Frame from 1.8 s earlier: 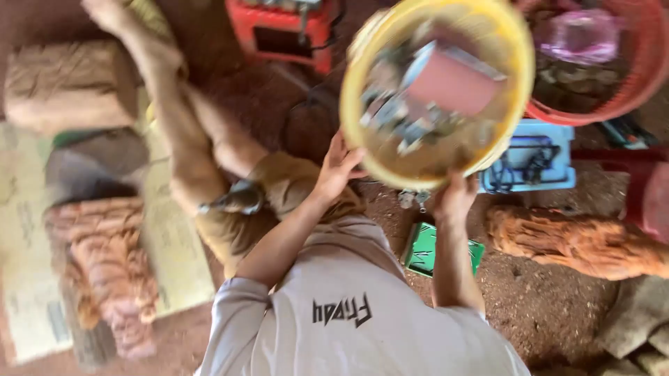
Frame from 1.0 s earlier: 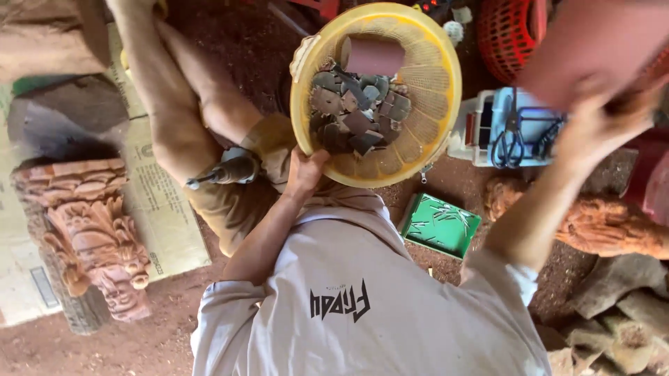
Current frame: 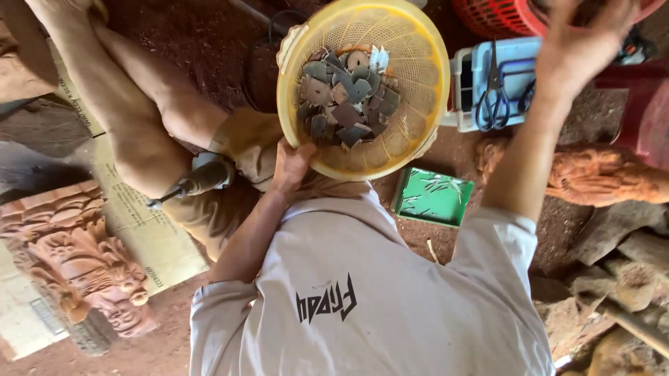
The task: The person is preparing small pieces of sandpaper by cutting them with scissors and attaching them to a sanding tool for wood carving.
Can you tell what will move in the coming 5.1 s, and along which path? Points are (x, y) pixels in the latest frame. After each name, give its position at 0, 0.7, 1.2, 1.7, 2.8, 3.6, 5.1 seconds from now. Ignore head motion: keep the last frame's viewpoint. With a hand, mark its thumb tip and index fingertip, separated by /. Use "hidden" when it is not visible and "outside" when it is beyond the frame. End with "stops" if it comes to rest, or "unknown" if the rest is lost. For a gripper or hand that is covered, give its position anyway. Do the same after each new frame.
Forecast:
yellow plastic basket: (363, 89) (353, 87) (355, 89) (372, 85) (379, 90) (383, 95) (383, 87)
small sandpaper roll: (436, 24) outside stops
stack of small sandpaper pieces: hidden hidden hidden hidden (414, 94) (407, 92) (357, 58)
left hand: (311, 147)/(313, 147) (302, 155)/(301, 152) (302, 155)/(301, 153) (313, 145)/(312, 143) (333, 91)/(311, 74) (327, 110)/(322, 101) (312, 114)/(310, 102)
right hand: outside (369, 115)/(371, 115) (359, 128)/(359, 107) (368, 126)/(370, 101) (416, 104)/(416, 97) (407, 107)/(412, 97) (352, 65)/(364, 59)

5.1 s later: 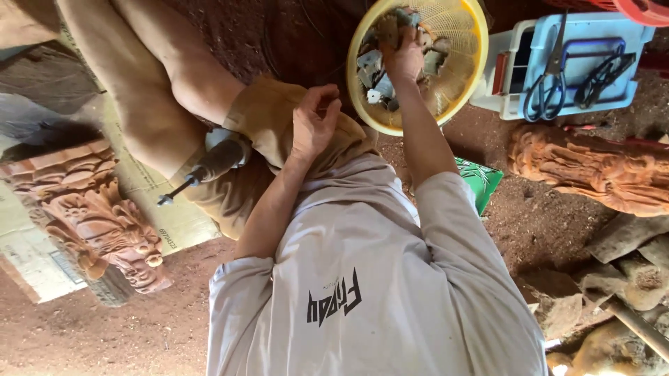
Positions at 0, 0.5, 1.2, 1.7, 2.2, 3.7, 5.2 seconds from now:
blue-handled scissors: (551, 73) (551, 73) (551, 73) (551, 73) (551, 73) (551, 73) (442, 77)
stack of small sandpaper pieces: (391, 31) (422, 78) (315, 81) (312, 80) (326, 85) (334, 132) (239, 171)
left hand: (337, 104)/(336, 89) (384, 111)/(385, 89) (321, 89)/(316, 77) (323, 90)/(318, 76) (333, 95)/(335, 80) (333, 131)/(338, 122) (251, 185)/(259, 180)
right hand: (384, 38)/(399, 33) (418, 91)/(417, 95) (396, 72)/(412, 52) (398, 51)/(413, 40) (421, 42)/(416, 45) (434, 119)/(437, 102) (441, 115)/(441, 103)

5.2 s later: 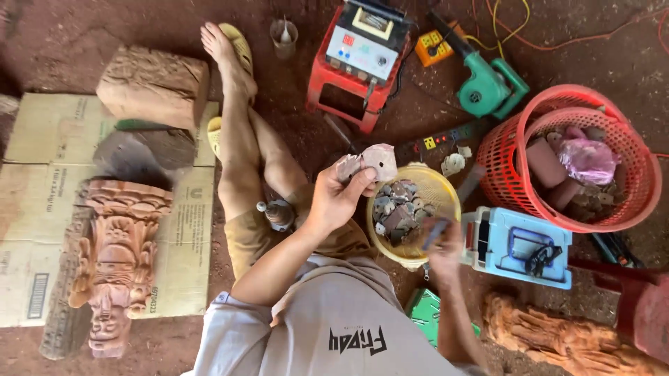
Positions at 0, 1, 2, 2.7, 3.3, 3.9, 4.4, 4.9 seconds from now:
blue-handled scissors: (452, 209) (292, 188) (291, 186) (300, 184) (294, 187) (299, 185) (303, 185) (342, 143)
stack of small sandpaper pieces: (368, 164) (168, 182) (218, 153) (216, 157) (217, 162) (213, 165) (213, 165) (230, 182)
left hand: (371, 172)/(372, 174) (185, 186)/(91, 106) (231, 157)/(231, 163) (230, 162)/(230, 169) (224, 166)/(227, 174) (220, 169)/(227, 178) (221, 170)/(228, 182) (229, 189)/(223, 181)
right hand: (449, 232)/(449, 224) (292, 238)/(281, 202) (294, 226)/(283, 199) (292, 222)/(295, 201) (289, 229)/(284, 203) (306, 232)/(291, 198) (299, 220)/(299, 211) (295, 187)/(294, 170)

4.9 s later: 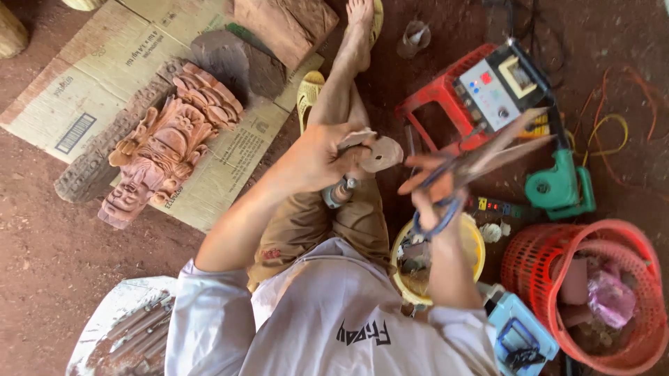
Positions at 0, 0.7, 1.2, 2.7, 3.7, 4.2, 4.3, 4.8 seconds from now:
blue-handled scissors: (465, 172) (477, 164) (405, 181) (400, 179) (438, 186) (537, 277) (522, 283) (495, 261)
stack of small sandpaper pieces: (374, 150) (372, 120) (382, 120) (382, 120) (362, 146) (417, 238) (419, 249) (410, 238)
left hand: (370, 156)/(369, 146) (380, 130)/(378, 141) (386, 124)/(381, 134) (385, 126)/(382, 138) (384, 142)/(381, 157) (414, 246)/(420, 231) (416, 258)/(423, 251) (411, 245)/(417, 251)
right hand: (411, 186)/(411, 171) (419, 178)/(423, 151) (394, 221)/(376, 184) (377, 215)/(370, 186) (370, 220)/(382, 202) (433, 299)/(434, 308) (429, 303)/(433, 311) (407, 286)/(413, 295)

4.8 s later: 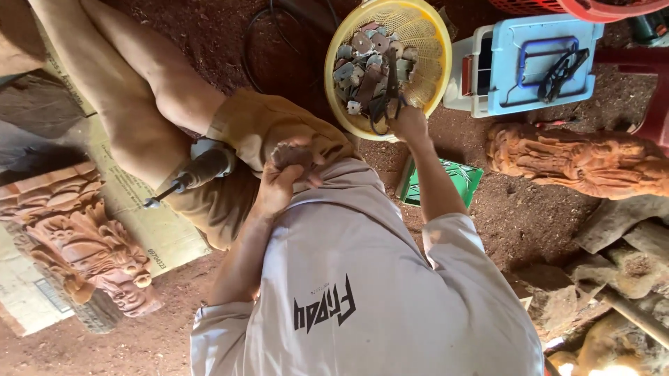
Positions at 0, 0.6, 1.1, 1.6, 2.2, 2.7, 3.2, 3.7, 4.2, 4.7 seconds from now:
blue-handled scissors: (391, 92) (370, 78) (370, 78) (370, 78) (370, 78) (401, 71) (404, 79) stops
stack of small sandpaper pieces: (293, 159) (299, 156) (303, 127) (292, 110) (287, 129) (268, 130) (287, 115) (353, 96) (352, 94) (351, 90)
pale sandpaper scrap: hidden hidden (422, 64) (326, 111) (419, 62) hidden hidden hidden hidden hidden
left hand: (301, 163)/(313, 162) (290, 140)/(307, 132) (310, 127)/(316, 114) (312, 111)/(307, 104) (299, 123)/(302, 127) (283, 122)/(284, 130) (302, 114)/(305, 111) (370, 106)/(374, 107) (366, 94)/(366, 90) (356, 90)/(357, 85)
right hand: (386, 119)/(400, 118) (411, 66)/(423, 71) (423, 68)/(421, 63) (331, 111)/(328, 97) (408, 90)/(416, 90) (384, 90)/(394, 81) (390, 74)/(390, 72) (401, 84)/(399, 78) (427, 76)/(425, 64) (378, 90)/(377, 82)

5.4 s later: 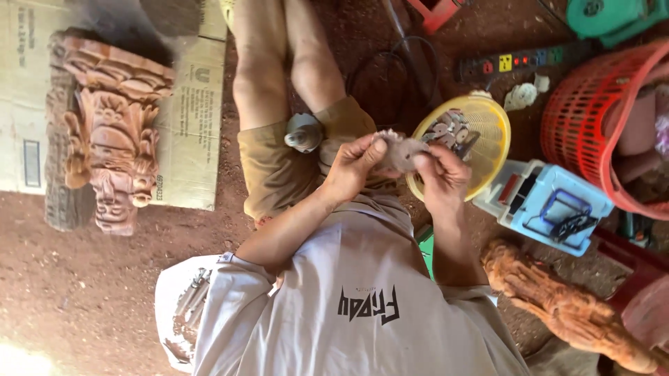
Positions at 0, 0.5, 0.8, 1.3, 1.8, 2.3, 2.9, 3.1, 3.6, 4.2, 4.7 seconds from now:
stack of small sandpaper pieces: (397, 151) (363, 161) (357, 139) (345, 138) (233, 170) (227, 150) (293, 128) (301, 149) (315, 139) (306, 152) (304, 151)
left hand: (386, 143)/(398, 145) (376, 166)/(368, 181) (370, 141)/(365, 161) (365, 139)/(354, 161) (240, 165)/(263, 185) (235, 150)/(224, 150) (282, 149)/(279, 135) (297, 158)/(292, 149) (324, 162)/(295, 124) (316, 172)/(293, 130) (319, 173)/(296, 127)
right hand: (414, 157)/(416, 153) (381, 170)/(383, 166) (377, 154)/(375, 154) (357, 148)/(372, 146) (363, 163)/(382, 148) (302, 150)/(296, 155) (318, 155)/(309, 150) (337, 147)/(335, 103) (330, 125)/(336, 121) (314, 145)/(325, 135) (322, 140)/(327, 144)

